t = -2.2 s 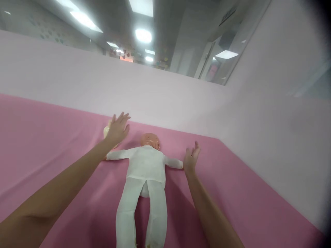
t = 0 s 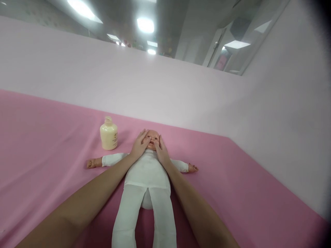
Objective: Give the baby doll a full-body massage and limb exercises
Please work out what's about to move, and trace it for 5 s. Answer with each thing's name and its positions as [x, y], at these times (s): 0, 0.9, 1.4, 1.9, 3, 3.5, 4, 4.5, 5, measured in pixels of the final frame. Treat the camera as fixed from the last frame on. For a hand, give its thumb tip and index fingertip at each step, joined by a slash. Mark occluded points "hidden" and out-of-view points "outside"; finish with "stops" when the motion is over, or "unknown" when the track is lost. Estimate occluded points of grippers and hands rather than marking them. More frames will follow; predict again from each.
left hand: [149, 138]/[149, 130] [149, 137]/[153, 132] [149, 137]/[151, 132] [148, 137]/[148, 130] [148, 137]/[147, 128] [148, 137]/[151, 131] [143, 134]/[146, 131] stops
right hand: [154, 140]/[160, 134] [154, 141]/[154, 133] [154, 141]/[157, 132] [154, 140]/[159, 133] [154, 143]/[159, 132] [154, 141]/[154, 133] [160, 137]/[156, 134] [159, 137]/[157, 134] unknown

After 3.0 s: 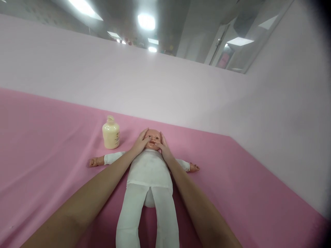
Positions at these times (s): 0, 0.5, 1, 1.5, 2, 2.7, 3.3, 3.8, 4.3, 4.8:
right hand: [156, 142]/[161, 131] [156, 140]/[156, 132] [162, 136]/[158, 133] [161, 137]/[158, 134] unknown

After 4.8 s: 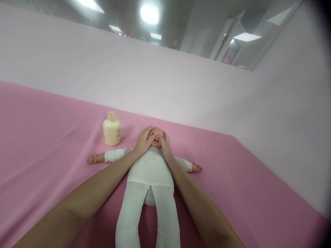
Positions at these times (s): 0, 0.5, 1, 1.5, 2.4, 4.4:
left hand: [154, 134]/[155, 127] [155, 134]/[155, 127] [148, 131]/[152, 127] [149, 132]/[150, 128] stops

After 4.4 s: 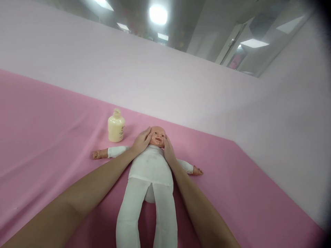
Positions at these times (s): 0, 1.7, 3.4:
left hand: [151, 134]/[151, 127] [159, 142]/[152, 126] [158, 144]/[154, 126]

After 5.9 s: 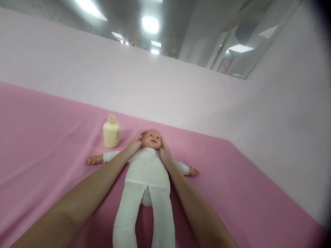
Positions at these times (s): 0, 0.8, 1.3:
left hand: [143, 144]/[148, 131] [153, 143]/[148, 130] [152, 142]/[148, 130]

